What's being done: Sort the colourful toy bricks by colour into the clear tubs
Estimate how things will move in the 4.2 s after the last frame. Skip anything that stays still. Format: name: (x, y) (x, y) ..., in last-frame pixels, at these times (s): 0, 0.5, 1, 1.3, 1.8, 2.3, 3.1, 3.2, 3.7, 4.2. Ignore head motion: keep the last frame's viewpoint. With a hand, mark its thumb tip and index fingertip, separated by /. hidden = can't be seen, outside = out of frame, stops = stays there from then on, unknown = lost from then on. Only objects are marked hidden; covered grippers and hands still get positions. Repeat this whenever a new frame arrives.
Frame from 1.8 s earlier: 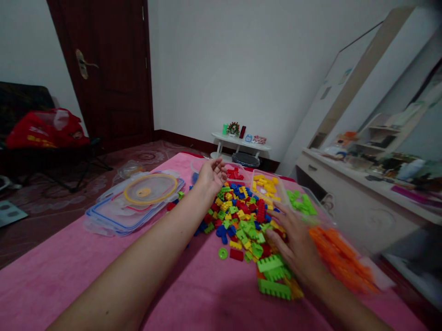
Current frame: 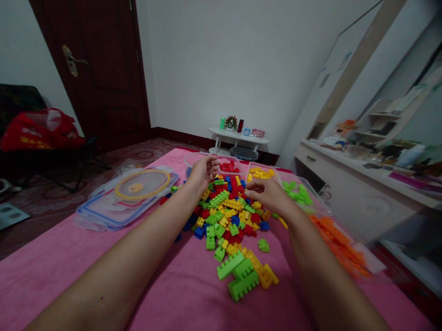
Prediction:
left hand: (214, 159)/(216, 158) (232, 181)/(235, 178) (230, 210)/(232, 202) (241, 192)/(235, 189) (243, 167)/(237, 178) (236, 182)/(238, 182) (212, 197)/(220, 193) (221, 191)/(227, 186) (241, 180)/(247, 171) (240, 180)/(245, 172)
right hand: (245, 193)/(243, 191) (240, 193)/(235, 183) (241, 190)/(237, 187) (250, 183)/(251, 180) (240, 190)/(244, 197) (244, 204)/(239, 198) (242, 217)/(244, 213) (244, 219)/(245, 216) (242, 182)/(241, 173) (243, 186)/(245, 180)

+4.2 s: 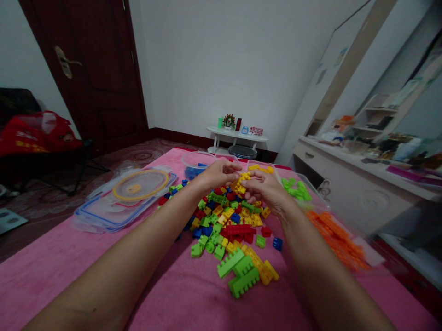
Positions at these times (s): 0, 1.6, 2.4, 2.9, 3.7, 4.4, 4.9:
handful of red bricks: hidden hidden (246, 193) (247, 188) (248, 191) (235, 181) (225, 175)
right hand: (241, 183)/(244, 177) (232, 185)/(223, 183) (242, 199)/(246, 198) (246, 175)/(247, 178) (243, 193)/(246, 189) (230, 186)/(229, 175) (286, 154)/(282, 150)

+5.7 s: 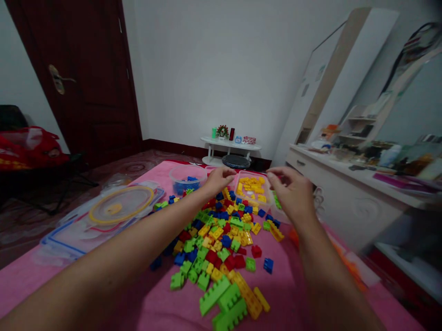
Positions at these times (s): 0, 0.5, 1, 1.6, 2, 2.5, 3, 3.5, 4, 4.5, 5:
long green toothed brick: (214, 295) (214, 295) (214, 295) (214, 295) (214, 295) (214, 295) (214, 295) (214, 295) (206, 305) hidden hidden
wide green toothed brick: (230, 316) (230, 316) (230, 316) (230, 316) (230, 316) (230, 316) (230, 316) (230, 316) (221, 325) hidden hidden
handful of green bricks: hidden hidden hidden hidden (210, 199) (215, 199) (233, 199) (280, 183) hidden hidden hidden
left hand: (234, 177)/(237, 174) (226, 217)/(230, 208) (213, 213)/(216, 209) (214, 210)/(210, 207) (220, 183)/(214, 192) (223, 187)/(218, 188) (233, 200)/(228, 192) (224, 194)/(226, 190) outside unknown
right hand: (270, 174)/(266, 174) (245, 213)/(238, 208) (239, 236)/(240, 229) (219, 234)/(219, 220) (223, 221)/(219, 214) (223, 204)/(225, 201) (229, 203)/(224, 197) (279, 184)/(286, 182) (245, 194)/(245, 194) (244, 196)/(242, 196) (202, 230)/(195, 224)

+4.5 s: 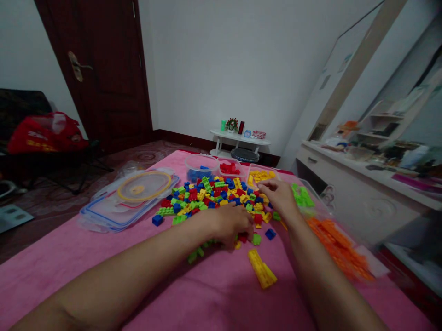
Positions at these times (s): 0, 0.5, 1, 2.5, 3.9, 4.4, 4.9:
handful of green bricks: hidden (233, 207) (230, 217) (299, 176) hidden hidden hidden
handful of small green bricks: hidden hidden hidden hidden (259, 184) (240, 190) (267, 189)
right hand: (259, 185)/(256, 186) (220, 212)/(213, 206) (220, 222)/(220, 225) (295, 170)/(297, 173) (258, 174)/(253, 178) (229, 191)/(229, 182) (257, 192)/(264, 195)

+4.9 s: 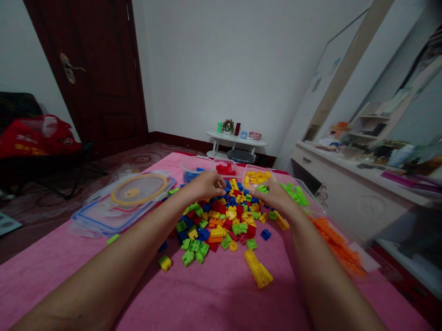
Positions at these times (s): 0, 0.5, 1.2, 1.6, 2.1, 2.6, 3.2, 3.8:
handful of small green bricks: (262, 189) (249, 201) (253, 186) (244, 190) (254, 190) (289, 189) hidden hidden
left hand: (223, 194)/(224, 190) (197, 220)/(204, 213) (230, 186)/(221, 192) (236, 175)/(239, 174) (237, 185)/(240, 176) (235, 193)/(237, 190) (217, 218)/(223, 213) (215, 214)/(219, 213)
right hand: (253, 192)/(260, 195) (244, 207)/(251, 206) (243, 187)/(251, 193) (249, 173)/(240, 179) (251, 175)/(252, 178) unknown

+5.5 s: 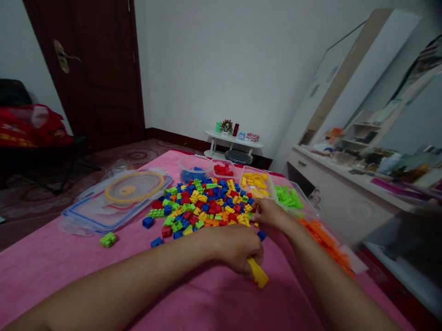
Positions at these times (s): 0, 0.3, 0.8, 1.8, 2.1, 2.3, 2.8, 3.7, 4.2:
long yellow brick: (258, 272) (244, 209) (231, 190) hidden hidden hidden hidden hidden hidden
handful of yellow bricks: hidden hidden hidden hidden (263, 210) (264, 210) (268, 180) hidden hidden
left hand: (253, 278)/(257, 272) (243, 213)/(246, 209) (236, 189)/(234, 183) (235, 199)/(233, 201) (235, 200)/(233, 202) (234, 201)/(232, 203) (235, 205)/(233, 206) (237, 243)/(240, 233) (237, 242)/(250, 241)
right hand: (254, 219)/(253, 213) (245, 210)/(249, 208) (234, 196)/(234, 187) (277, 226)/(270, 215) (270, 220)/(264, 211) (270, 220)/(264, 208) (261, 187)/(266, 180) (250, 213)/(247, 212) (264, 220)/(263, 214)

